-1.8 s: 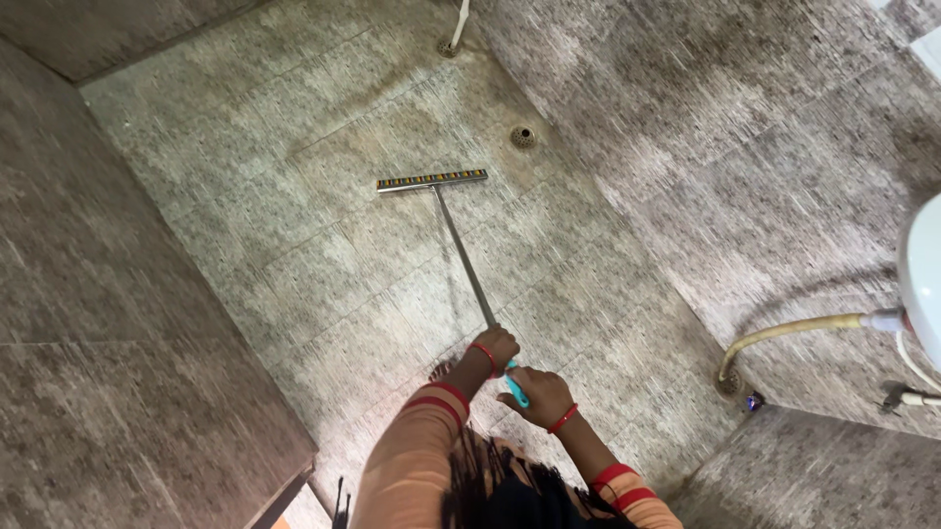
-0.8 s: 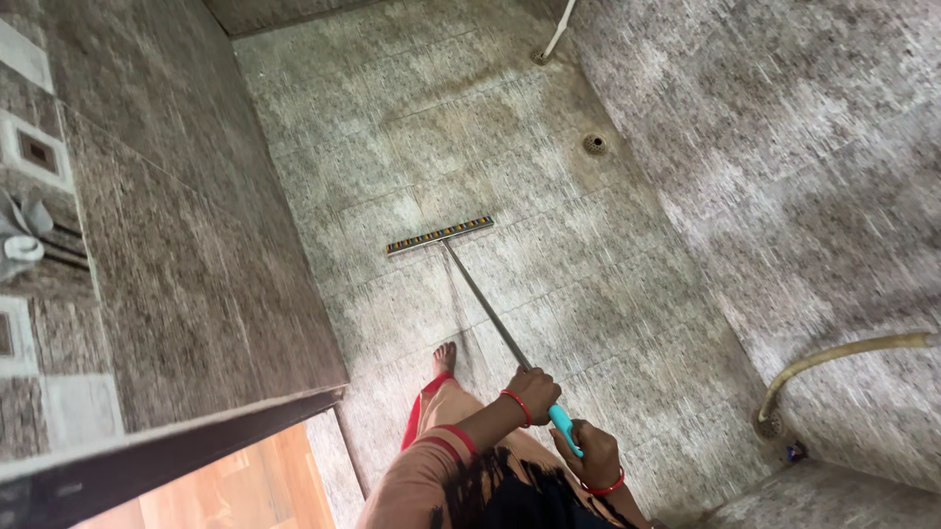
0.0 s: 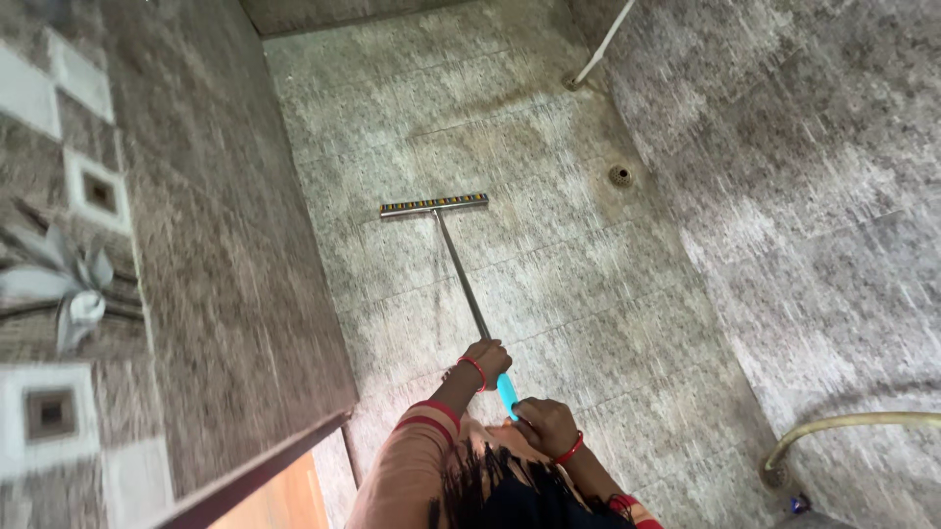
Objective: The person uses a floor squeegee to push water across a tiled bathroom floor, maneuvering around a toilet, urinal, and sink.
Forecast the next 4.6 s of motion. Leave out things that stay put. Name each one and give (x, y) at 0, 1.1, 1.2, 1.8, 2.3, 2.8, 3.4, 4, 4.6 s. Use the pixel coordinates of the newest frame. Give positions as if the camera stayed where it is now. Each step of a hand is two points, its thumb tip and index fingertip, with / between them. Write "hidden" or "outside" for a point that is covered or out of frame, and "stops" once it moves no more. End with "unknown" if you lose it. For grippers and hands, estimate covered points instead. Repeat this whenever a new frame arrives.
floor squeegee with metal pole and teal grip: (462, 273) (428, 299) (421, 289) (449, 373) (453, 354) (431, 268) (439, 276) (433, 352) (431, 262)
left hand: (491, 377)/(495, 372) (461, 416)/(468, 400) (460, 398)/(464, 385) (517, 447)/(501, 430) (523, 420)/(508, 415) (514, 330)/(503, 327) (504, 354)/(490, 353) (482, 458)/(472, 432) (454, 371)/(464, 348)
right hand: (515, 422)/(516, 412) (465, 470)/(483, 455) (461, 451)/(479, 437) outside/(530, 516) (500, 476)/(513, 481) (488, 350)/(503, 354) (475, 398)/(489, 398) outside/(462, 504) (452, 402)/(451, 386)

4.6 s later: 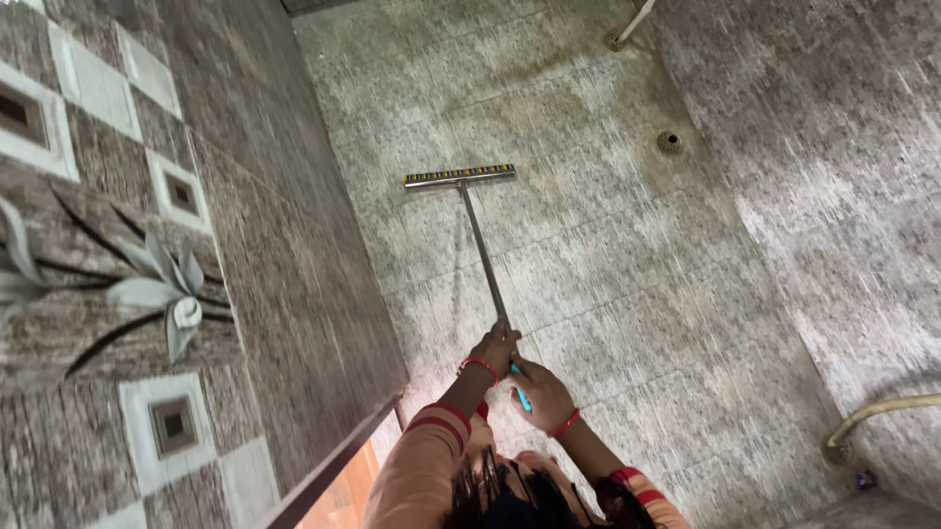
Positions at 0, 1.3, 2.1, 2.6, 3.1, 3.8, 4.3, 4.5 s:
floor squeegee with metal pole and teal grip: (484, 253) (506, 253) (472, 183) (532, 142) (491, 254) (465, 210) (493, 197) (526, 234)
left hand: (510, 359)/(519, 336) (522, 358)/(534, 325) (476, 297)/(470, 281) (549, 245)/(542, 237) (527, 368)/(521, 358) (509, 316)/(496, 310) (518, 301)/(512, 291) (529, 353)/(524, 337)
right hand: (513, 395)/(512, 380) (520, 381)/(518, 371) (462, 278)/(454, 266) (525, 236)/(528, 223) (510, 355)/(510, 340) (492, 306)/(484, 293) (506, 292)/(495, 280) (517, 336)/(511, 326)

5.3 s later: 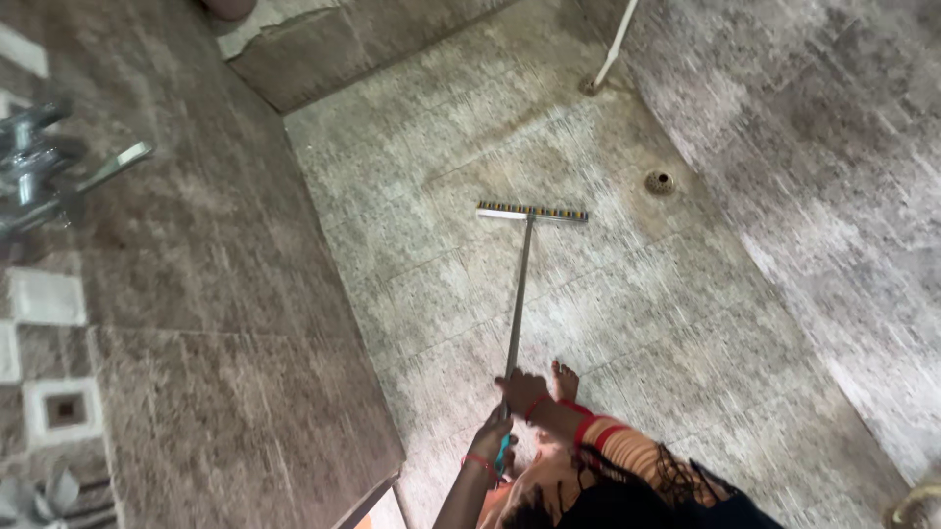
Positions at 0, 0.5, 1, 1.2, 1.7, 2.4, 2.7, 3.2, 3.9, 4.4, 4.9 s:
floor squeegee with metal pole and teal grip: (520, 291) (535, 278) (527, 368) (533, 370) (568, 279) (541, 387) (531, 405) (495, 326) (559, 393) (517, 360) (503, 328)
left hand: (510, 417)/(503, 401) (518, 398)/(518, 383) (468, 489)/(470, 476) (473, 503)/(480, 486) (533, 397)/(533, 382) outside/(570, 509) outside/(586, 523) (552, 425)/(551, 413) (634, 501)/(626, 485) (606, 474)/(590, 458) (581, 420)/(572, 409)
right hand: (502, 399)/(497, 385) (516, 377)/(511, 363) (473, 478)/(474, 453) (476, 478)/(483, 459) (536, 373)/(532, 352) (581, 512)/(565, 497) outside/(573, 510) (554, 423)/(528, 405) (627, 493)/(610, 477) (589, 466)/(575, 454) (558, 406)/(548, 402)

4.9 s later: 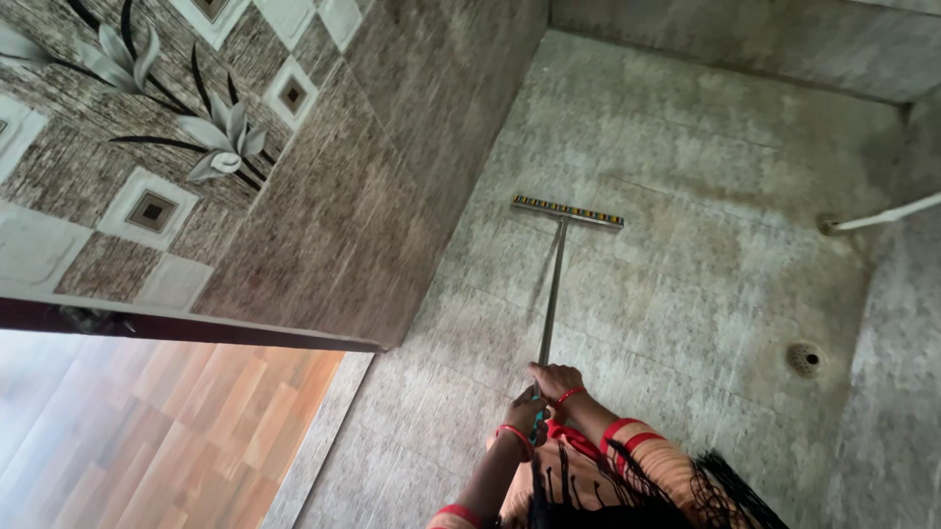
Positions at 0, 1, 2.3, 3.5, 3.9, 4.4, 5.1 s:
floor squeegee with metal pole and teal grip: (554, 289) (586, 309) (542, 357) (495, 355) (499, 344) (521, 293) (515, 352)
left hand: (543, 401)/(545, 389) (547, 426)/(547, 412) (510, 493)/(510, 476) (440, 483)/(445, 460) (438, 486)/(441, 464) (469, 402)/(476, 389) (420, 403)/(431, 400)
right hand: (537, 378)/(532, 369) (545, 414)/(550, 401) (511, 484)/(511, 456) (454, 467)/(453, 448) (450, 468)/(453, 444) (473, 382)/(475, 366) (431, 393)/(442, 388)

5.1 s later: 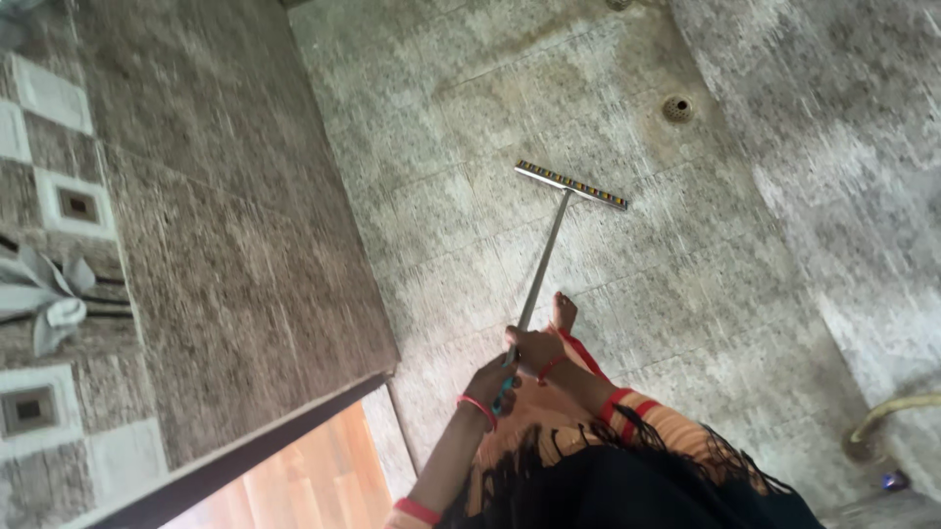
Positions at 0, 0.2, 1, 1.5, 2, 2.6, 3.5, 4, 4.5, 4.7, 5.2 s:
floor squeegee with metal pole and teal grip: (545, 259) (547, 234) (581, 209) (583, 253) (659, 227) (648, 261) (673, 324) (719, 347) (656, 368) (667, 371) (743, 431)
left hand: (513, 365)/(518, 356) (510, 348)/(515, 336) (518, 298)/(523, 288) (515, 324)/(523, 314) (567, 291)/(575, 285) (551, 295)/(559, 295) (551, 329)/(562, 324) (611, 342)/(618, 343) (563, 305)/(565, 310) (571, 302)/(574, 306) (639, 358)/(642, 362)
right hand: (510, 354)/(514, 343) (503, 335)/(509, 323) (521, 286)/(523, 281) (515, 311)/(519, 302) (572, 281)/(575, 274) (549, 294)/(561, 285) (555, 325)/(571, 322) (612, 335)/(627, 330) (556, 300)/(572, 307) (568, 300)/(582, 307) (642, 358)/(660, 362)

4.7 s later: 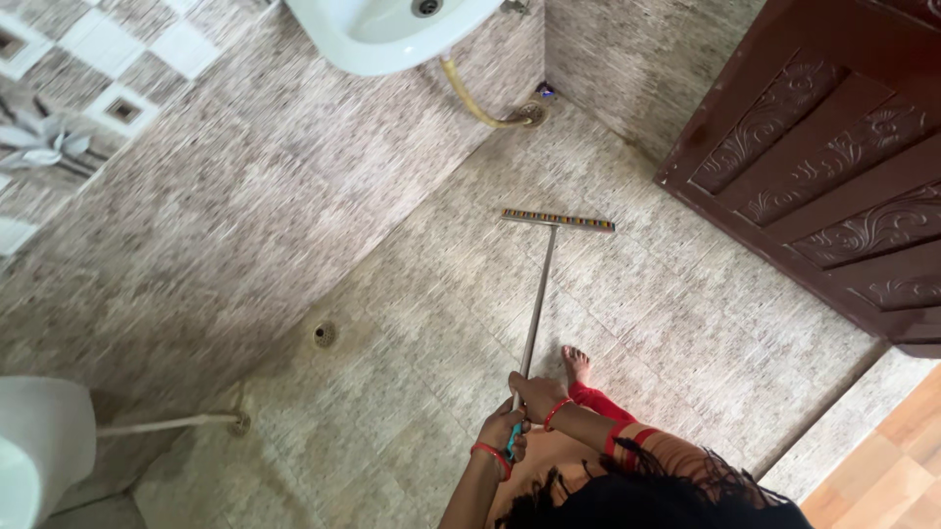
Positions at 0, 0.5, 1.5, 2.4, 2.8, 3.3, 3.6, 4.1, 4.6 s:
floor squeegee with metal pole and teal grip: (540, 298) (554, 219) (490, 318) (510, 285) (510, 320) (545, 253) (541, 262) (547, 341) (601, 305)
left hand: (523, 410)/(524, 403) (539, 319)/(540, 313) (493, 440)/(495, 426) (474, 375)/(478, 369) (443, 412)/(453, 404) (493, 341)/(497, 331) (496, 346)/(503, 344) (493, 427)/(498, 426) (542, 396)/(548, 390)
right hand: (520, 404)/(519, 388) (537, 316)/(533, 298) (491, 429)/(492, 412) (474, 379)/(476, 355) (455, 408)/(461, 385) (496, 332)/(500, 322) (494, 342)/(499, 327) (490, 418)/(497, 402) (542, 381)/(544, 367)

